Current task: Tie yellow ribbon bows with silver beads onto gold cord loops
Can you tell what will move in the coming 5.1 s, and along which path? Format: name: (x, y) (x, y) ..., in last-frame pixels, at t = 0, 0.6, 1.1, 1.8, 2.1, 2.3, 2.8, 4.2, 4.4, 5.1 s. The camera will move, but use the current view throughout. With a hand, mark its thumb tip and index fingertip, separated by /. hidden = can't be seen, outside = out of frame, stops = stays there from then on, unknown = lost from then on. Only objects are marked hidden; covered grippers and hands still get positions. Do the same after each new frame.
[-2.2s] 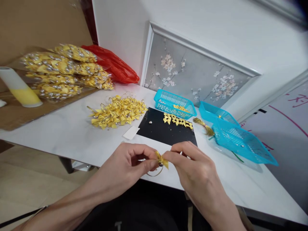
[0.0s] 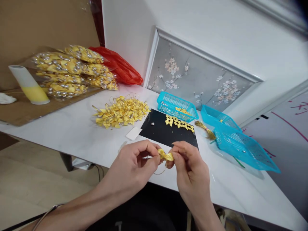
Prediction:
yellow ribbon bow with silver bead and gold cord loop: (165, 156) (164, 155) (160, 159) (163, 159) (161, 159) (163, 160) (165, 168) (162, 158) stops
left hand: (162, 156)/(161, 163) (157, 159)/(166, 166) (160, 164)/(165, 174) (160, 158)/(164, 165) (159, 158)/(162, 164) (159, 158)/(161, 164) (161, 166)/(161, 176) (160, 159)/(159, 167) (159, 159)/(159, 168) (162, 158)/(158, 162)
right hand: (176, 155)/(172, 147) (176, 166)/(165, 171) (168, 169)/(156, 170) (179, 164)/(166, 160) (182, 165)/(165, 160) (178, 163)/(165, 162) (177, 159)/(167, 168) (178, 158)/(172, 164) (180, 155)/(174, 160) (177, 156)/(159, 160)

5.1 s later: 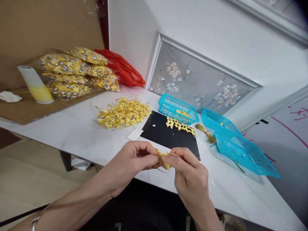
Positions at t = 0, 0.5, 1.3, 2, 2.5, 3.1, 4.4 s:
yellow ribbon bow with silver bead and gold cord loop: (164, 160) (163, 161) (161, 161) (163, 165) (163, 165) (167, 165) (165, 162)
left hand: (164, 159)/(160, 163) (160, 159)/(160, 164) (165, 163)/(160, 162) (165, 164)/(165, 168) (163, 166)/(165, 171) (164, 168)/(172, 169) (160, 164)/(167, 175)
right hand: (178, 158)/(161, 161) (172, 155)/(159, 160) (172, 156)/(163, 143) (178, 159)/(168, 150) (182, 159)/(172, 152) (190, 151)/(185, 134) (175, 153)/(168, 152)

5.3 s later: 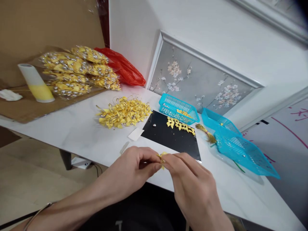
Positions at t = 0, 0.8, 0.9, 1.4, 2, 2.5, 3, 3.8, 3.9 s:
left hand: (161, 164)/(164, 174) (161, 165)/(165, 171) (163, 161)/(164, 171) (162, 166)/(165, 172) (160, 163)/(159, 168) (159, 161)/(157, 167) (161, 159)/(157, 165) (158, 162)/(161, 164) (157, 162)/(161, 163)
right hand: (171, 166)/(159, 160) (172, 153)/(166, 159) (169, 157)/(162, 163) (167, 167)/(155, 165) (172, 164)/(165, 166) (173, 161)/(165, 167) (174, 160)/(165, 165) (171, 144)/(167, 148) (171, 143)/(168, 148)

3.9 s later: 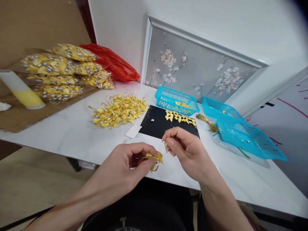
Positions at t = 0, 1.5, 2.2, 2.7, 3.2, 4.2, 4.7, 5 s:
yellow ribbon bow with silver bead and gold cord loop: (156, 158) (169, 153) (181, 156) (176, 160) (177, 164) (174, 165) (172, 162) (171, 157)
left hand: (154, 159)/(158, 160) (169, 157)/(170, 168) (179, 161)/(181, 167) (173, 164)/(177, 169) (174, 160)/(177, 166) (173, 159)/(172, 165) (170, 157)/(169, 162) (170, 153)/(169, 158)
right hand: (166, 138)/(164, 143) (176, 150)/(171, 153) (191, 161)/(186, 165) (181, 158)/(178, 161) (177, 159)/(177, 161) (174, 156)/(173, 153) (171, 152)/(165, 151) (172, 150)/(164, 132)

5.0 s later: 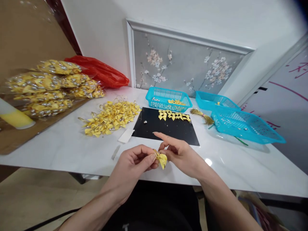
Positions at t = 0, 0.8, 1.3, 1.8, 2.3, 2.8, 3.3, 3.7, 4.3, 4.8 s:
yellow ribbon bow with silver bead and gold cord loop: (161, 159) (161, 136) (162, 133) (162, 135) (162, 135) (163, 137) stops
metal thread snips: hidden (180, 153) (164, 151) (164, 151) (164, 150) (164, 149) (165, 151) (165, 149) (164, 148) (164, 146)
left hand: (158, 155)/(159, 160) (160, 135)/(156, 137) (161, 134)/(156, 137) (159, 136)/(156, 138) (159, 137)/(156, 139) (160, 138)/(158, 141) (159, 139)/(157, 141) (158, 138)/(155, 140) (158, 140)/(156, 141) (161, 140)/(159, 141)
right hand: (162, 151)/(154, 134) (181, 155)/(175, 157) (169, 151)/(165, 170) (166, 149)/(166, 168) (168, 148)/(169, 168) (169, 145)/(166, 163) (170, 148)/(166, 163) (171, 149)/(165, 163) (170, 152)/(161, 155) (169, 150)/(160, 150)

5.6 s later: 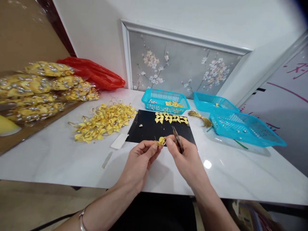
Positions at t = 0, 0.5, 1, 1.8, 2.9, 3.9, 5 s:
yellow ribbon bow with silver bead and gold cord loop: (161, 141) (168, 151) (166, 149) (165, 159) stops
metal thread snips: (178, 141) (170, 131) (190, 130) (207, 154) stops
left hand: (161, 144)/(158, 146) (166, 152)/(165, 154) (164, 149)/(162, 152) (167, 156)/(167, 159) (163, 160)/(160, 164) (164, 157)/(158, 161) (165, 161)/(161, 164)
right hand: (167, 139)/(165, 145) (161, 133)/(166, 140) (185, 130)/(188, 130) (167, 158)/(163, 162) (172, 158)/(169, 165) (173, 161)/(167, 160) (169, 162)/(165, 171)

